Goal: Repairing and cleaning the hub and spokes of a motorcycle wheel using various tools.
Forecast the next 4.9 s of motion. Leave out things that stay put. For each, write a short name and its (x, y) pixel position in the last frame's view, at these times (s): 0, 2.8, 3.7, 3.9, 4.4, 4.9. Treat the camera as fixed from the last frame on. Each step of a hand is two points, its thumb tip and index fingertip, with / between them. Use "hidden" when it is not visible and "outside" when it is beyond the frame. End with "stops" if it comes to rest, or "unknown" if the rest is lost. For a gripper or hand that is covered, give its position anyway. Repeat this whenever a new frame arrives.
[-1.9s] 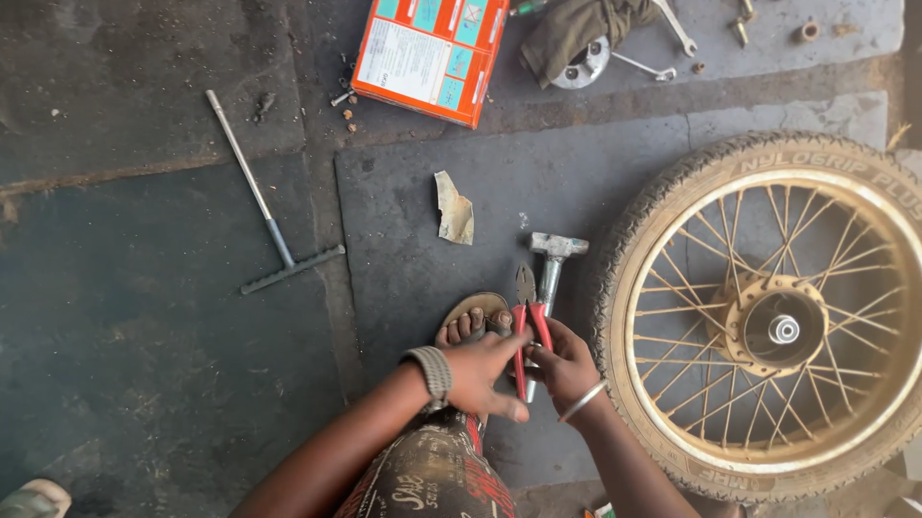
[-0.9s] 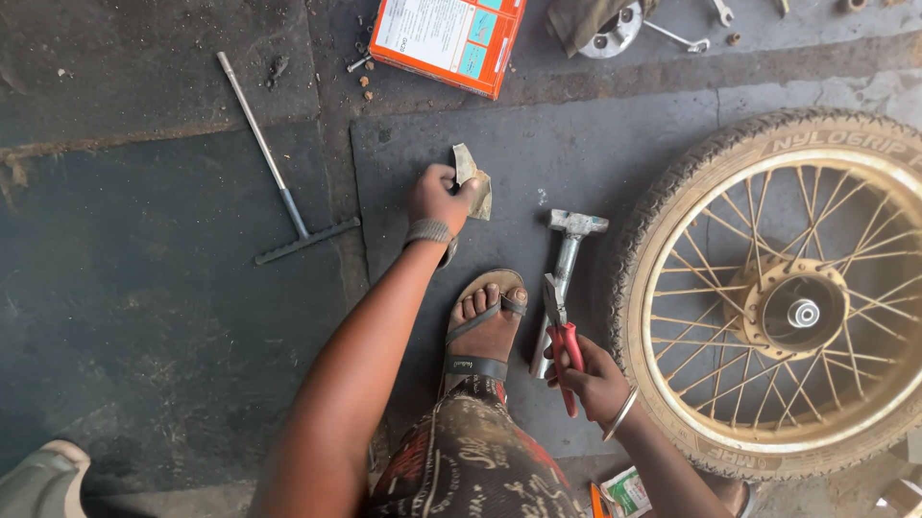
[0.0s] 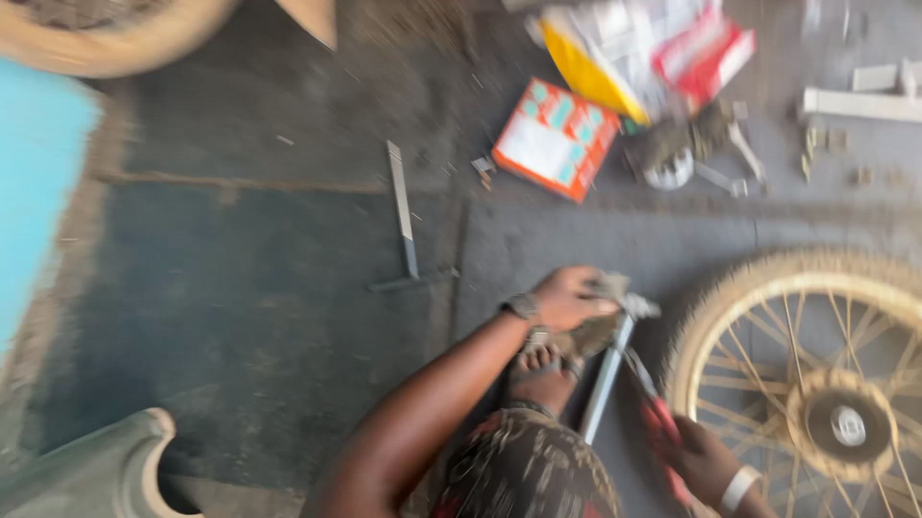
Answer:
red-handled pliers: (655, 410) hidden (883, 464) (888, 460) (820, 457) (812, 454)
thin sheet metal scrap: (605, 305) (908, 425) outside (860, 496) (856, 485) (833, 476)
left hand: (616, 312)/(615, 290) (893, 436)/(894, 402) (852, 467)/(868, 455) (825, 428)/(831, 419) (834, 412)/(829, 409) (833, 402)/(820, 402)

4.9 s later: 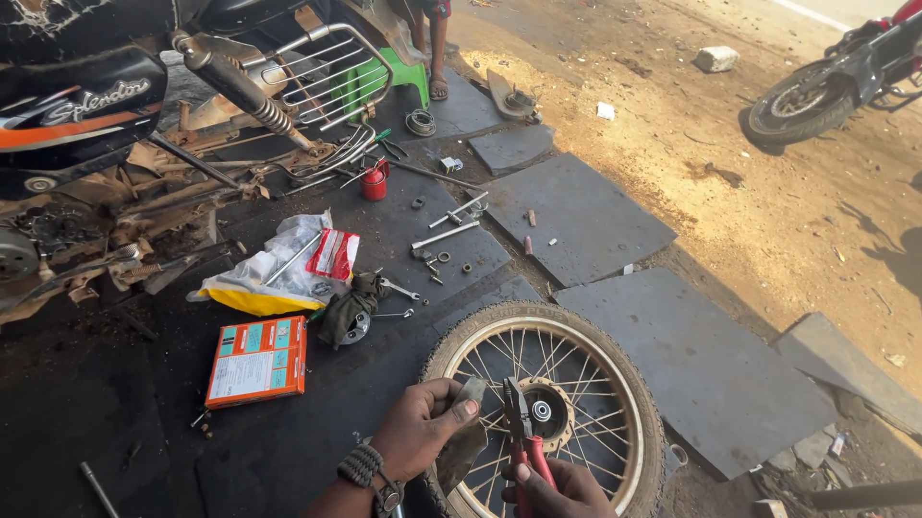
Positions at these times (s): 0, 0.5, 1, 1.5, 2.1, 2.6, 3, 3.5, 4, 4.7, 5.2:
red-handled pliers: (526, 440) (519, 453) (534, 457) (538, 454) (546, 465) (548, 487) (541, 507) (546, 468) (539, 467) (529, 469) (446, 440)
thin sheet metal scrap: (462, 437) (466, 454) (469, 435) (472, 438) (463, 444) (460, 465) (448, 464) (473, 457) (485, 471) (469, 469) (408, 408)
left hand: (472, 404)/(477, 408) (482, 416)/(483, 426) (482, 417)/(488, 416) (488, 417)/(492, 417) (477, 423)/(485, 422) (472, 459)/(466, 446) (458, 454)/(463, 426) (474, 452)/(477, 437) (501, 444)/(504, 442) (489, 444)/(492, 443) (343, 473)/(340, 470)
right hand: (523, 465)/(513, 470) (519, 484)/(513, 473) (544, 492)/(522, 469) (550, 491)/(532, 478) (565, 502)/(539, 478) outside/(549, 513) outside (561, 504)/(537, 484) (548, 508)/(527, 482) (530, 505)/(523, 494) (437, 443)/(429, 469)

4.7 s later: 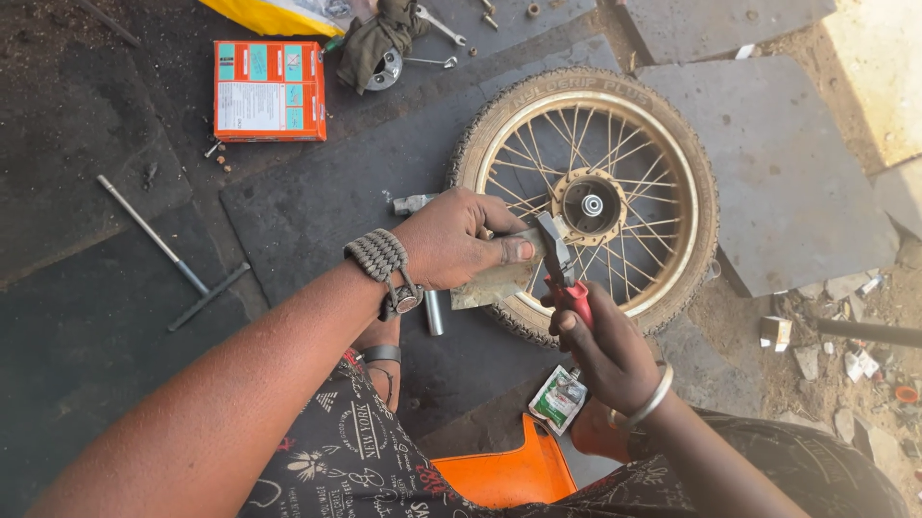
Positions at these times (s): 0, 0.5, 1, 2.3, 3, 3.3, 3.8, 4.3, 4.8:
red-handled pliers: (565, 281) (463, 226) (395, 245) (385, 249) (387, 252) (394, 263) (392, 249) (421, 261) (422, 268)
steel hammer: (432, 302) (432, 302) (432, 302) (385, 192) (390, 192) (414, 236) (398, 236) (364, 200) (364, 200)
thin sheet metal scrap: (498, 275) (423, 186) (376, 214) (380, 209) (384, 212) (389, 226) (362, 218) (382, 254) (365, 254)
left hand: (529, 253)/(530, 250) (348, 247)/(345, 242) (400, 279)/(389, 275) (377, 276)/(374, 278) (377, 279)/(373, 279) (383, 288)/(379, 291) (402, 292)/(386, 285) (333, 223)/(335, 218) (375, 238)/(373, 245)
right hand: (560, 317)/(550, 301) (454, 229)/(442, 251) (382, 253)/(393, 261) (420, 257)/(432, 267) (425, 252)/(436, 264) (437, 287)/(451, 300) (434, 293)/(451, 284) (414, 279)/(420, 279) (412, 290)/(418, 280)

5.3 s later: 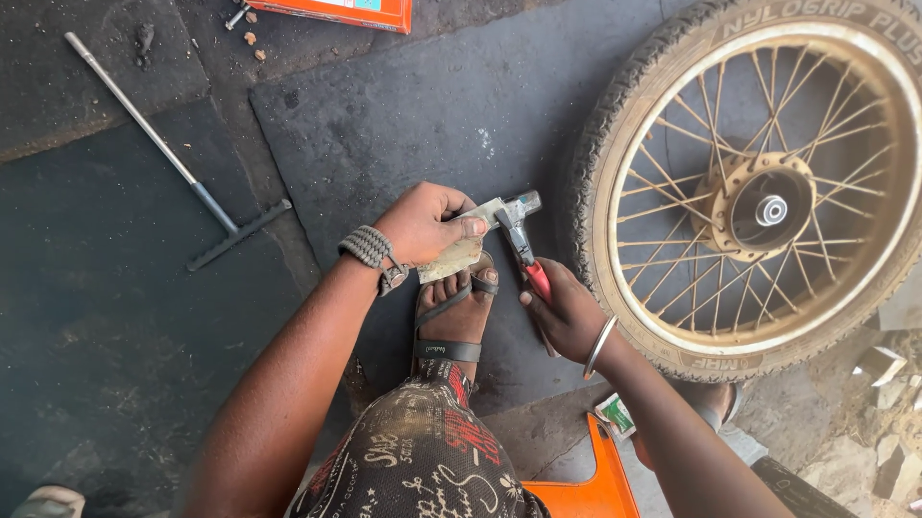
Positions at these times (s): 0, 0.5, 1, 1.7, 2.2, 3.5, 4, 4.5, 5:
red-handled pliers: (529, 265) (533, 272) (558, 271) (575, 282) (572, 296) (579, 316) (586, 318) (565, 310) (551, 317)
thin sheet metal scrap: (458, 245) (466, 254) (470, 286) (493, 281) (508, 248) (527, 253) (531, 253) (497, 220) (487, 223)
left hand: (485, 225)/(480, 228) (493, 229)/(488, 235) (497, 256)/(504, 268) (518, 257)/(525, 259) (504, 258)/(501, 256) (513, 259)/(517, 248) (514, 254)/(524, 249) (480, 232)/(491, 254) (505, 231)/(513, 237)
right hand: (523, 296)/(533, 261) (522, 299)/(532, 276) (561, 292)/(567, 267) (564, 307)/(576, 284) (561, 332)/(574, 345) (572, 351)/(561, 341) (579, 353)/(566, 340) (555, 338)/(572, 306) (540, 348)/(554, 323)

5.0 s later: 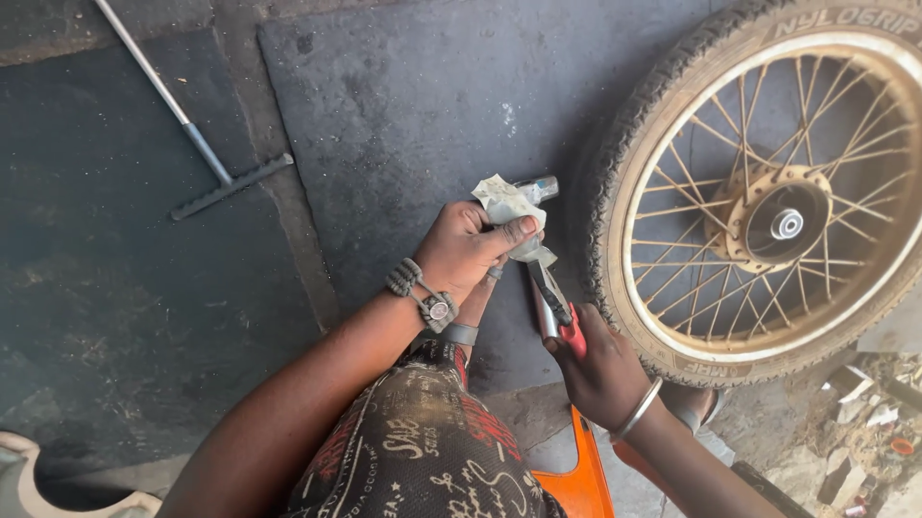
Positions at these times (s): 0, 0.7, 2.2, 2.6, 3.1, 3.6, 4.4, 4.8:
red-handled pliers: (562, 314) (563, 326) (558, 299) (554, 301) (564, 296) (579, 309) (526, 260) (519, 270)
thin sheet metal scrap: (511, 213) (439, 199) (411, 200) (427, 203) (472, 186) (455, 223) (488, 371) (434, 213)
left hand: (531, 224)/(536, 231) (523, 229)/(525, 236) (506, 203)/(500, 224) (509, 207)/(490, 232) (465, 158)/(457, 178) (494, 183)/(485, 167) unknown
right hand: (549, 344)/(563, 320) (548, 378)/(555, 374) (562, 341)/(567, 311) (566, 347)/(570, 319) (565, 338)/(578, 317) (590, 328)/(607, 315) (535, 281)/(560, 268) (522, 289)/(549, 273)

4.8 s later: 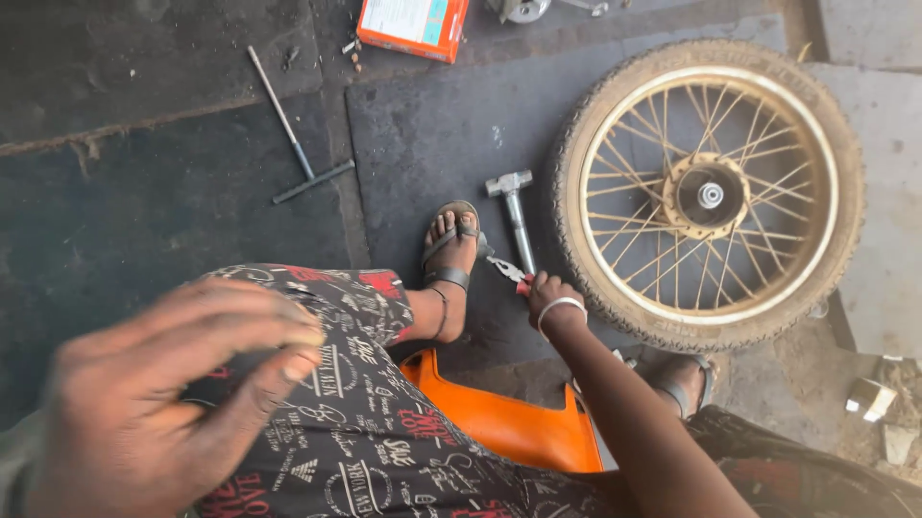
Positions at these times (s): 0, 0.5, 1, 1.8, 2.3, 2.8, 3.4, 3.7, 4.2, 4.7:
red-handled pliers: (520, 281) (509, 277) (627, 313) (775, 323) (711, 339) (691, 332) (691, 331) (689, 334) (672, 322) (684, 269)
small metal strip: hidden hidden hidden hidden hidden hidden (670, 278) (670, 278) (642, 257) (697, 196)
left hand: (306, 357)/(298, 338) (514, 161)/(505, 166) (629, 72)/(618, 91) (788, 246)/(783, 220) (699, 289)/(682, 271) (689, 273)/(673, 271) (675, 270)/(655, 266) (673, 271)/(660, 264) (662, 248)/(653, 244) (689, 191)/(677, 198)
right hand: (523, 293)/(544, 285) (521, 306)/(531, 295) (640, 351)/(644, 346) (759, 389)/(745, 365) (724, 393)/(714, 355) (698, 374)/(698, 346) (703, 372)/(713, 339) (705, 378)/(716, 347) (679, 356)/(685, 327) (672, 293)/(655, 284)

